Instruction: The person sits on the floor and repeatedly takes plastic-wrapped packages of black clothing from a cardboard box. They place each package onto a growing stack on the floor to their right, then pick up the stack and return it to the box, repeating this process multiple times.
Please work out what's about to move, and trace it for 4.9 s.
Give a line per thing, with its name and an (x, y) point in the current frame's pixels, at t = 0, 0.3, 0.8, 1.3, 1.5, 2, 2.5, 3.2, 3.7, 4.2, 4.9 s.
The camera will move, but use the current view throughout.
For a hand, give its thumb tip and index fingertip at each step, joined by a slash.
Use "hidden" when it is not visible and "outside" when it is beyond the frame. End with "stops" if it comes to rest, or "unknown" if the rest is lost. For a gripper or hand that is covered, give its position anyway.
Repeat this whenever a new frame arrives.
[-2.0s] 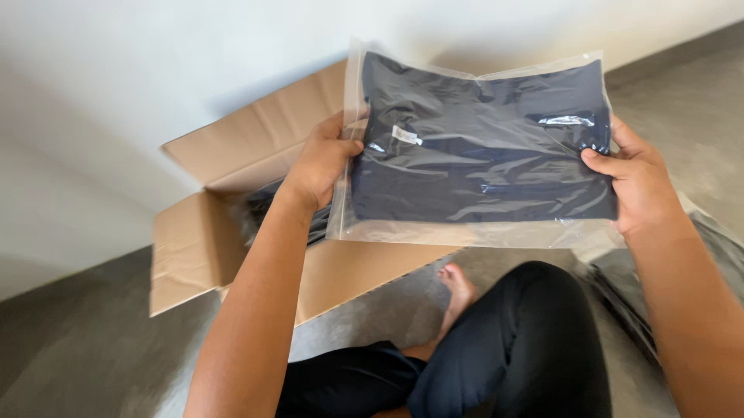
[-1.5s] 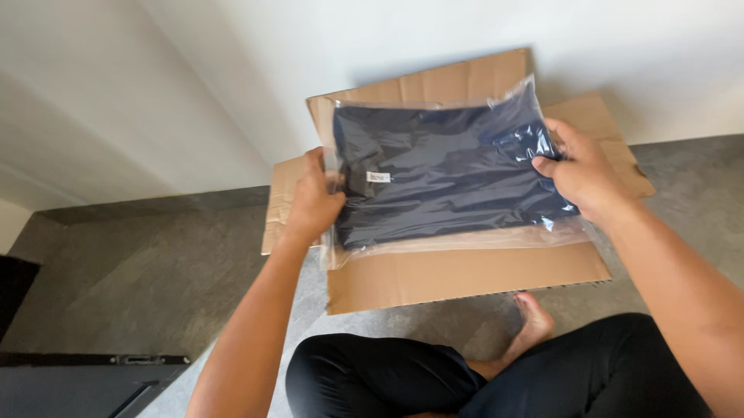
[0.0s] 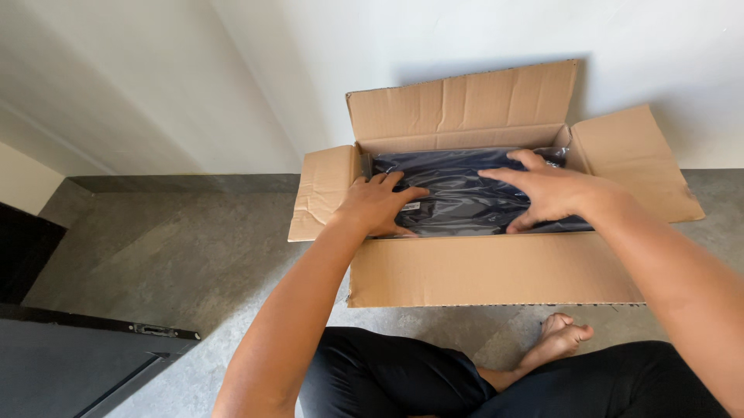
plastic-wrapped navy-black garment: (463, 197) (460, 201) (457, 206) (453, 208) (450, 204) (455, 197) (407, 176) stops
left hand: (417, 237)/(422, 191) (401, 240)/(418, 180) (396, 235)/(416, 183) (403, 195)/(419, 196) (394, 196)/(413, 196) (419, 210)/(428, 211) (716, 265)/(742, 237) outside outside outside outside
right hand: (506, 238)/(491, 176) (509, 246)/(493, 179) (503, 248)/(491, 181) (492, 217)/(476, 206) (494, 212)/(484, 202) (515, 213)/(508, 199) outside outside outside outside outside

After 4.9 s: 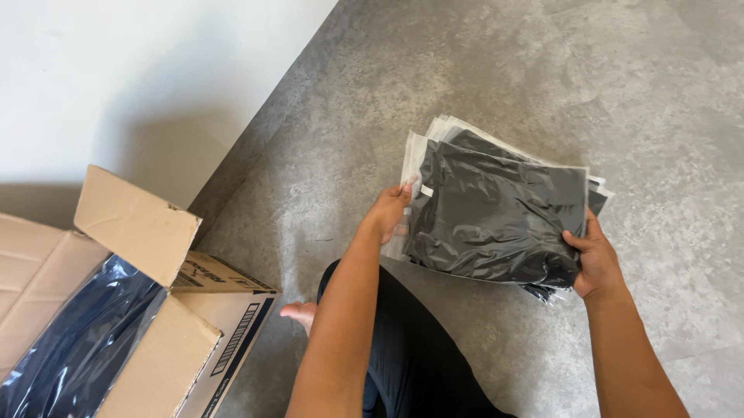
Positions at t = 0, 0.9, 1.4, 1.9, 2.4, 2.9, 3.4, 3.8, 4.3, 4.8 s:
plastic-wrapped black garment: (491, 215) (411, 174) (193, 220) (42, 343) (77, 337) (96, 330) (146, 303) (117, 320) (131, 305) (129, 309)
left hand: (410, 184)/(412, 182) (298, 176)/(299, 146) (29, 317)/(2, 272) outside outside outside outside/(63, 372) outside/(32, 399) outside/(54, 382) (48, 414)/(38, 391)
right hand: (564, 233)/(576, 200) (501, 174)/(506, 133) (295, 175)/(274, 122) (65, 268)/(4, 223) (63, 287)/(1, 237) (117, 354)/(84, 319) (174, 320)/(115, 292) (123, 350)/(92, 355) (141, 336)/(102, 342) (105, 346)/(82, 343)

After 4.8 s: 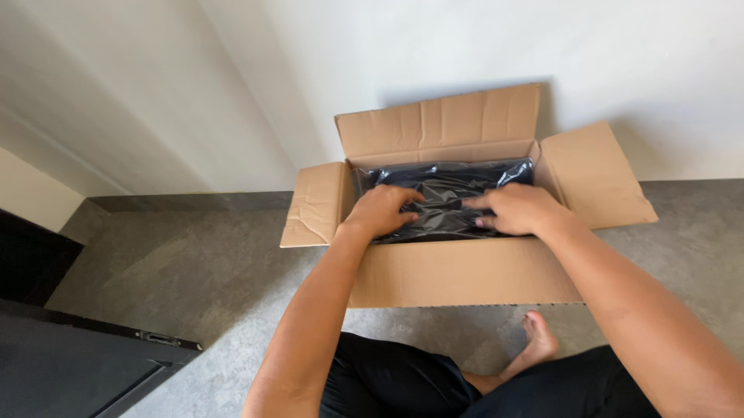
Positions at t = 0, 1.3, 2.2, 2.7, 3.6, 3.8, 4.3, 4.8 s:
plastic-wrapped black garment: (448, 203) (374, 178) (374, 178) (374, 178) (374, 178) (374, 178) (374, 178) hidden
plastic-wrapped black garment: outside outside outside outside outside outside (648, 224) (451, 181)
left hand: (415, 216)/(421, 201) outside outside outside outside (727, 293)/outside (489, 190)/(512, 152) (337, 202)/(355, 135)
right hand: (478, 222)/(462, 205) outside outside outside outside outside outside (534, 175)/(534, 120)

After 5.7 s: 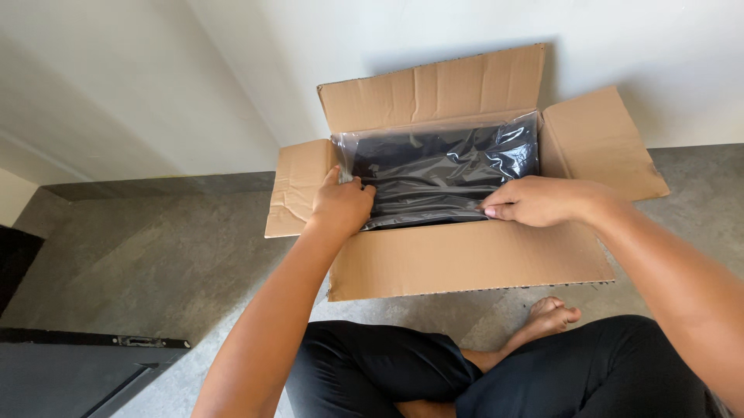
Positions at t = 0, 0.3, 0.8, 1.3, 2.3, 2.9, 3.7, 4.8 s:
left hand: (364, 216)/(367, 190) (383, 201)/(383, 188) (387, 197)/(398, 184) (369, 217)/(390, 169) (398, 196)/(406, 182) (679, 214)/(704, 168) (731, 368)/(717, 349) outside
right hand: (487, 209)/(491, 225) (480, 200)/(477, 206) (477, 198)/(461, 172) (488, 215)/(464, 169) (484, 191)/(471, 182) (708, 185)/(706, 172) outside outside

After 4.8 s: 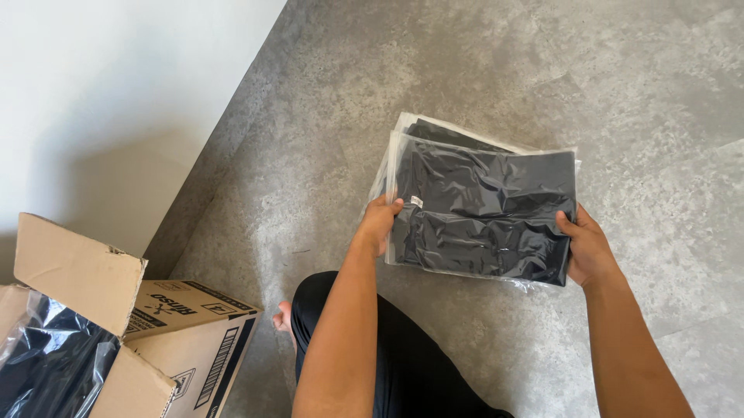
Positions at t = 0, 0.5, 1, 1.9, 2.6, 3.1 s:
plastic-wrapped navy-black garment: (482, 211) (479, 217) (370, 210) (83, 325) (48, 412) (40, 417)
left hand: (400, 201)/(396, 191) (390, 213)/(388, 187) (274, 228)/(268, 195) outside outside outside
right hand: (558, 213)/(550, 201) (553, 223)/(564, 187) (456, 190)/(455, 143) (201, 230)/(145, 150) (80, 308)/(24, 278) (64, 361)/(25, 366)

